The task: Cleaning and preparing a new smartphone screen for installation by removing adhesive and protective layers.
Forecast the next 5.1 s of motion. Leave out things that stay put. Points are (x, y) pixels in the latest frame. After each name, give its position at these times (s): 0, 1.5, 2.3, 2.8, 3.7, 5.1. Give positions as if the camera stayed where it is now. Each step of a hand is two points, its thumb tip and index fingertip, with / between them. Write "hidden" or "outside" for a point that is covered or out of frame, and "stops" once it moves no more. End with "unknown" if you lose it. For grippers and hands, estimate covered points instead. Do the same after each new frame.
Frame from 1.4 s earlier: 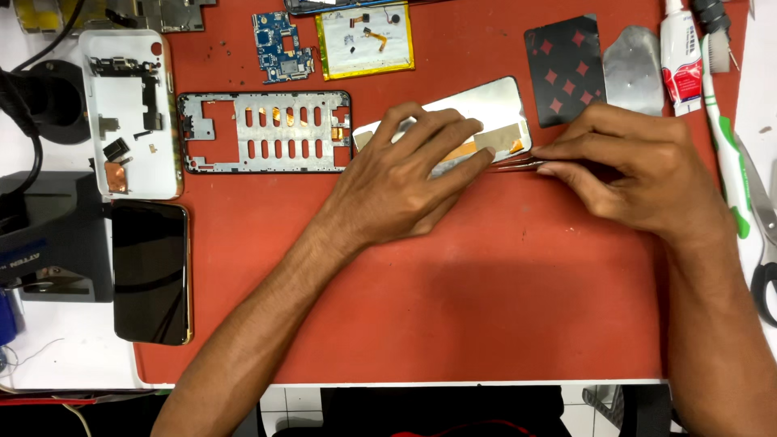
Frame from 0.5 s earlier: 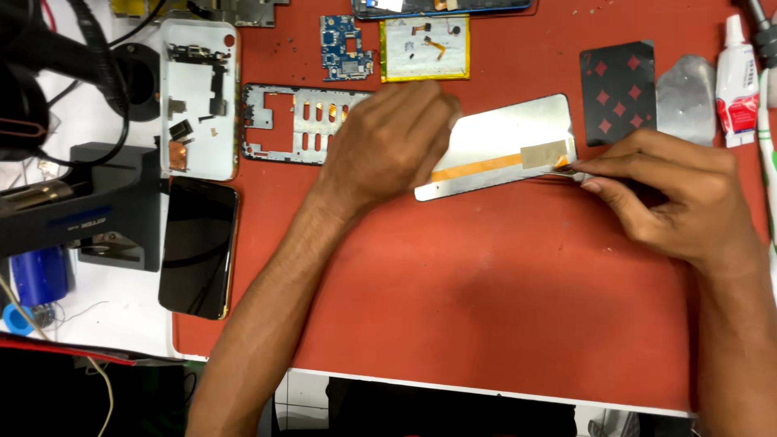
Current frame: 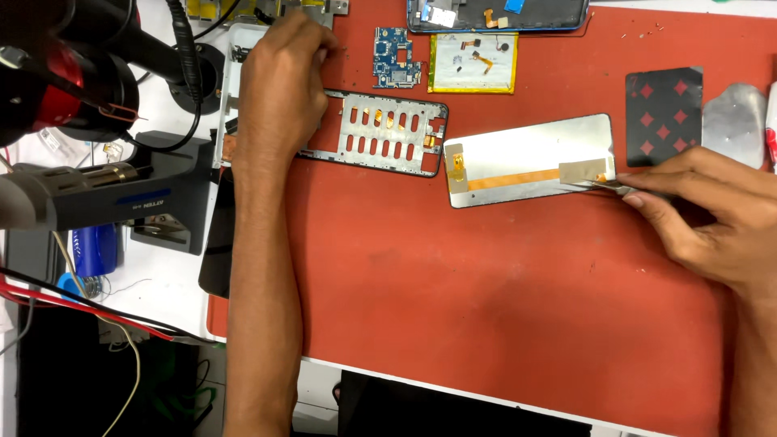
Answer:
metal tweezers: (643, 191) (636, 195) (645, 193) (661, 191) (630, 194) (610, 200)
left hand: (305, 57)/(333, 50) (518, 181)/(576, 173) (510, 185)/(573, 177) (517, 183)/(574, 175) (519, 183)/(577, 175) (530, 185)/(576, 176)
right hand: (629, 182)/(627, 174) (613, 185)/(605, 196) (630, 179)/(615, 196) (650, 178)/(631, 192) (626, 179)/(603, 199) (591, 183)/(581, 205)

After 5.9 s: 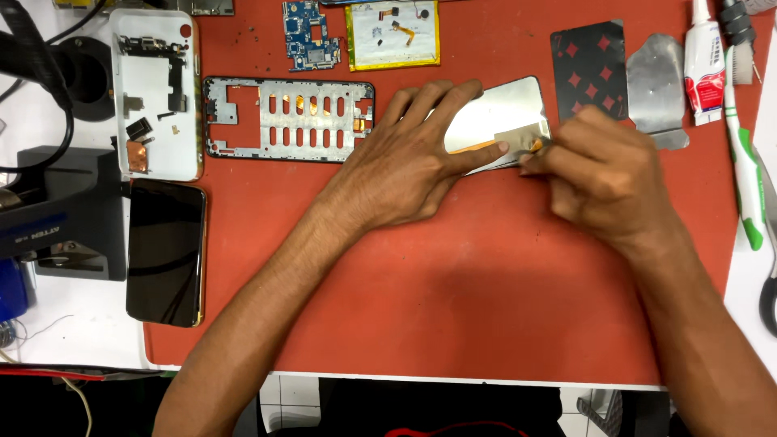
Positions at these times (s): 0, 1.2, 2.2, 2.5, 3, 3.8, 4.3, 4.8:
smartphone screen with silver back and orange flex cable: (463, 131) (462, 131) (463, 134) (462, 134) (462, 134) (467, 107) (445, 117) (422, 78)
metal tweezers: (554, 159) (541, 166) (559, 160) (545, 163) (604, 118) (650, 92) (636, 103) (563, 152)
left hand: (459, 157)/(514, 144) (466, 159)/(512, 150) (452, 152)/(511, 152) (448, 154)/(512, 151) (458, 172)/(496, 134) (458, 145)/(450, 93) (432, 144)/(448, 79) (410, 117)/(408, 46)
right hand: (554, 136)/(534, 162) (527, 148)/(532, 178) (538, 141)/(535, 169) (513, 156)/(512, 180) (590, 108)/(603, 104) (635, 83)/(639, 57) (622, 88)/(624, 64) (539, 149)/(533, 140)

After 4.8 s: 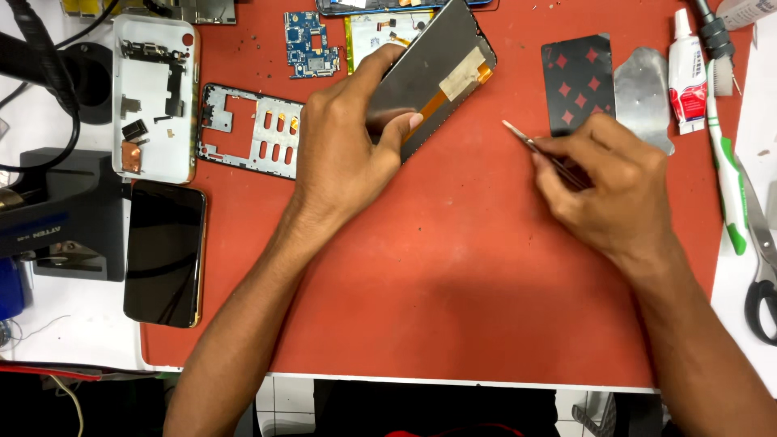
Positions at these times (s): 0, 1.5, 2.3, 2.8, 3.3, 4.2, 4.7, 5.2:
smartphone screen with silver back and orange flex cable: (419, 87) (369, 67) (604, 117) (593, 136) (598, 137) (509, 169) (484, 184) (477, 177)
metal tweezers: (554, 159) (495, 249) (682, 117) (688, 109) (687, 113) (658, 122) (621, 152) (609, 152)
left hand: (407, 124)/(406, 57) (368, 68)/(331, 5) (523, 278)/(507, 197) (446, 290)/(406, 213) (452, 289)/(401, 207) (528, 128)/(557, 98) (549, 152)/(530, 168) (537, 163)/(517, 165)
right hand: (531, 156)/(526, 147) (488, 238)/(475, 229) (632, 88)/(645, 113) (619, 103)/(632, 132) (632, 103)/(639, 111) (657, 115)/(593, 121) (564, 189)/(557, 160) (546, 192)/(546, 151)

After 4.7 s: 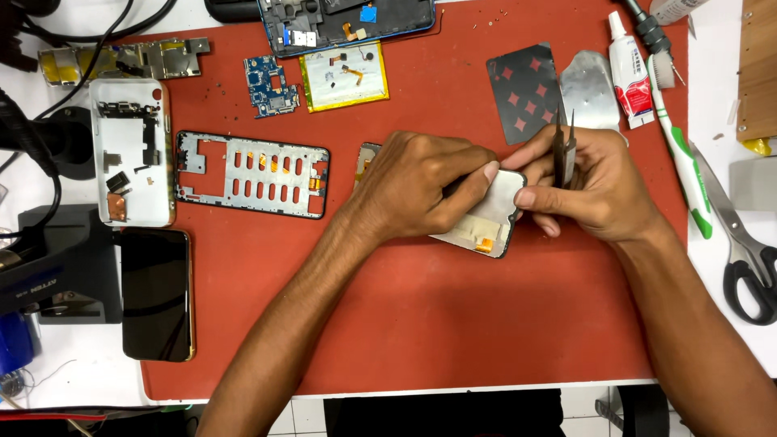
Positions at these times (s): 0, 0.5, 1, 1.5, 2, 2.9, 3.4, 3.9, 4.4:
smartphone screen with silver back and orange flex cable: (439, 200) (436, 193) (443, 173) (432, 181) stops
metal tweezers: (563, 158) (556, 158) (567, 148) (561, 187) (554, 197) (547, 200) (546, 203) (550, 203) (543, 208)
left hand: (490, 166)/(480, 181) (486, 176)/(471, 179) (480, 246)/(493, 142) (469, 255)/(482, 175) (474, 235)/(472, 173) (469, 232)/(471, 172) stops
right hand: (516, 197)/(508, 170) (504, 200)/(500, 161) (514, 183)/(514, 150) (528, 196)/(508, 166) (529, 209)/(521, 218) (518, 206)/(517, 223) (521, 213)/(518, 231) (538, 204)/(520, 228) (524, 210)/(515, 233)

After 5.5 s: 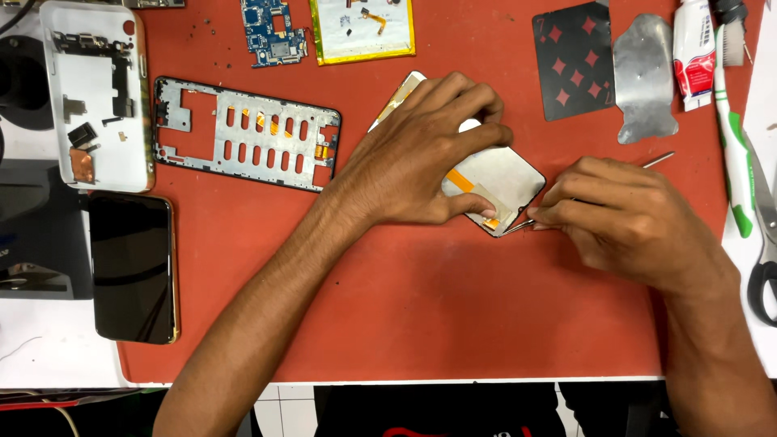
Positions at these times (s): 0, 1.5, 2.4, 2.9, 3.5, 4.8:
smartphone screen with silver back and orange flex cable: (456, 154) (450, 162) (450, 162) (457, 161) (449, 167) (440, 166)
metal tweezers: (580, 198) (574, 175) (584, 168) (620, 159) (592, 186) (578, 203)
left hand: (491, 219)/(500, 149) (435, 113)/(410, 125) (321, 58)/(321, 55) (482, 246)/(500, 154) (498, 226)/(493, 172) (500, 224)/(478, 173)
right hand: (548, 201)/(545, 220) (555, 171)/(543, 167) (564, 164)/(570, 162) (615, 160)/(584, 180) (575, 187)/(557, 205) (546, 208)/(538, 226)

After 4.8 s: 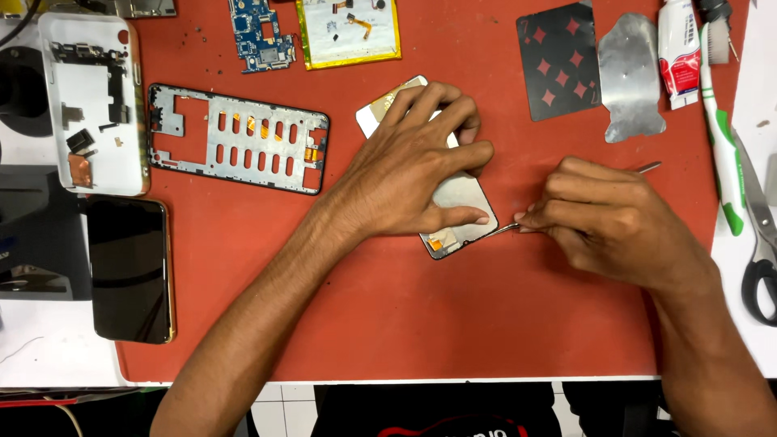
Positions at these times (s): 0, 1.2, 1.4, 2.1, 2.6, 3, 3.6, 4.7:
metal tweezers: (565, 203) (572, 212) (569, 212) (567, 216) (557, 216) (561, 205) (554, 199) (589, 177)
left hand: (488, 224)/(465, 173) (489, 221)/(463, 171) (487, 222)/(463, 171) (487, 224)/(465, 172) (495, 218)/(476, 221) (452, 183)/(455, 193) (177, 47)/(192, 30) (501, 228)/(428, 100)
right hand: (534, 207)/(526, 225) (539, 209)/(530, 229) (526, 212)/(530, 229) (534, 216)/(530, 225) (528, 220)/(522, 207) (538, 205)/(526, 196) (540, 198)/(525, 190) (558, 180)/(549, 191)

